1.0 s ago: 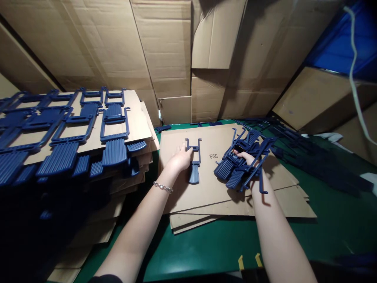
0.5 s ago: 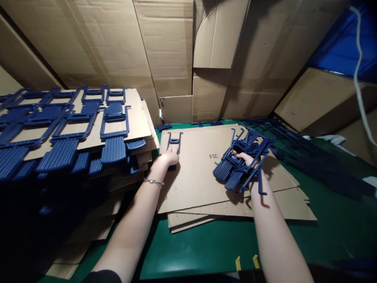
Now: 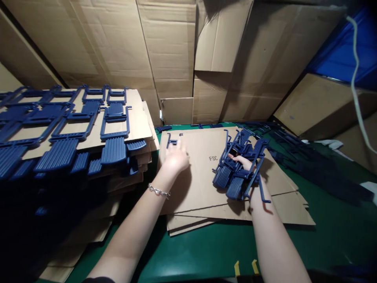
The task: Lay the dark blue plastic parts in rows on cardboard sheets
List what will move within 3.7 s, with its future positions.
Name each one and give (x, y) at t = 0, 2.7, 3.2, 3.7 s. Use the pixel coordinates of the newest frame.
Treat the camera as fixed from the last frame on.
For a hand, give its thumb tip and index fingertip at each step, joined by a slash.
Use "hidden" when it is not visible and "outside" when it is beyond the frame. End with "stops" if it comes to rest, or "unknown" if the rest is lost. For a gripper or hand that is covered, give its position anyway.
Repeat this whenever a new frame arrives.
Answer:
bunch of dark blue plastic parts: hidden (245, 163) (242, 164) (236, 168)
left hand: (189, 157)/(185, 145) (201, 179)/(193, 157) (207, 158)/(204, 150) (212, 158)/(210, 157)

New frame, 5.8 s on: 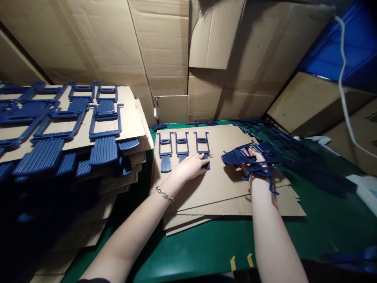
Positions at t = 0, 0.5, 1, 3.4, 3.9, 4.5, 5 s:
bunch of dark blue plastic parts: hidden (251, 159) hidden hidden hidden (249, 164) (256, 170)
dark blue plastic pedal frame: hidden hidden (222, 159) (215, 141) (212, 144) stops
dark blue plastic pedal frame: hidden hidden hidden hidden hidden (234, 142) (225, 135)
left hand: (205, 170)/(209, 161) (203, 166)/(205, 159) (220, 157)/(218, 157) (224, 151)/(221, 146) (224, 155)/(219, 149) (218, 136)/(221, 137) (227, 116)/(225, 121)

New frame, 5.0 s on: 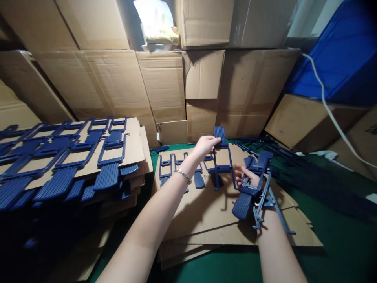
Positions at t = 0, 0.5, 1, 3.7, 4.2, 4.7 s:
bunch of dark blue plastic parts: (257, 191) (276, 198) (273, 200) (275, 191) (274, 190) (248, 176)
dark blue plastic pedal frame: (222, 156) (237, 166) (235, 169) (222, 161) stops
dark blue plastic pedal frame: hidden hidden hidden (247, 167) (238, 161) (232, 159)
left hand: (221, 138)/(219, 143) (238, 171)/(244, 171) (254, 195)/(246, 181) (259, 189)/(254, 180) (249, 185)/(245, 170) (257, 182)/(247, 179)
right hand: (238, 167)/(237, 166) (273, 170)/(273, 166) (269, 169)/(268, 167) (274, 175)/(274, 181) (269, 169)/(271, 176) (248, 166)/(247, 162)

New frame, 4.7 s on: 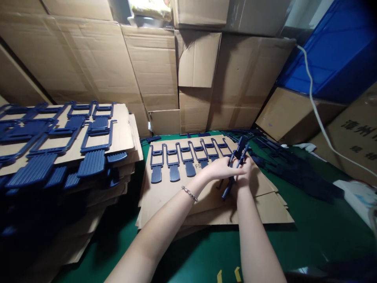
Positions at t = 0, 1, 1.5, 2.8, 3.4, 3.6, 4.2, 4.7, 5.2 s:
bunch of dark blue plastic parts: (236, 165) (196, 153) (201, 154) (214, 164) (216, 165) (215, 163) (218, 166) (218, 171) (225, 171)
small bunch of dark blue plastic parts: hidden (279, 164) hidden (306, 144) (314, 137) (323, 136) (249, 151) (234, 156) (240, 165)
left hand: (243, 170)/(235, 167) (183, 129)/(184, 129) (198, 132)/(206, 138) (223, 150)/(227, 146) (225, 158)/(232, 152) (227, 156)/(231, 150) (234, 164)/(234, 163) (233, 162)/(236, 157) (236, 175)/(233, 167)
right hand: (237, 156)/(236, 153) (277, 165)/(272, 162) unknown

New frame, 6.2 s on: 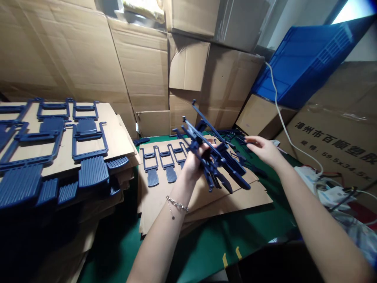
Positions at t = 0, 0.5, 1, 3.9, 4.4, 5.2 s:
bunch of dark blue plastic parts: (213, 156) (143, 152) (51, 176) (174, 156) (169, 162) (170, 151)
dark blue plastic pedal frame: hidden (250, 163) (214, 150) (161, 228) stops
dark blue plastic pedal frame: hidden hidden hidden (179, 186) (181, 199) (183, 207)
left hand: (212, 143)/(212, 143) (149, 124)/(159, 133) (38, 131)/(53, 132) (189, 148)/(195, 153) (187, 154)/(187, 153) (177, 144)/(180, 144)
right hand: (248, 149)/(243, 141) (257, 168)/(254, 163) (213, 159)/(221, 155) (179, 203)/(187, 175) unknown

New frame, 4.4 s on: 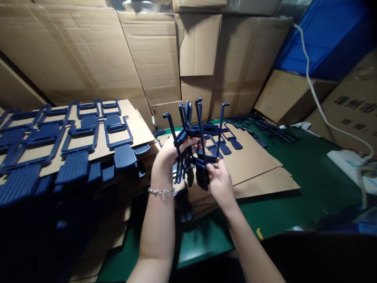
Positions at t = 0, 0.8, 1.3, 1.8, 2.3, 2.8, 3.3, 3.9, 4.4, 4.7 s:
bunch of dark blue plastic parts: (186, 145) (185, 136) (196, 143) (198, 148) (163, 132) (183, 135) (190, 137) (208, 144) (204, 146) (187, 138)
dark blue plastic pedal frame: (199, 176) (201, 187) (195, 189) stops
dark blue plastic pedal frame: hidden hidden (206, 143) (220, 153) (229, 173) (219, 184) (216, 179) (214, 181) stops
dark blue plastic pedal frame: hidden hidden hidden hidden hidden hidden hidden hidden (255, 156) (236, 178)
left hand: (202, 137)/(202, 137) (192, 129)/(194, 130) (207, 137)/(202, 144) (215, 138)/(215, 146) (178, 119)/(177, 128) (192, 122)/(193, 122) (200, 126)/(201, 126) (224, 131)/(222, 139) (220, 136)/(220, 140) (199, 127)/(202, 129)

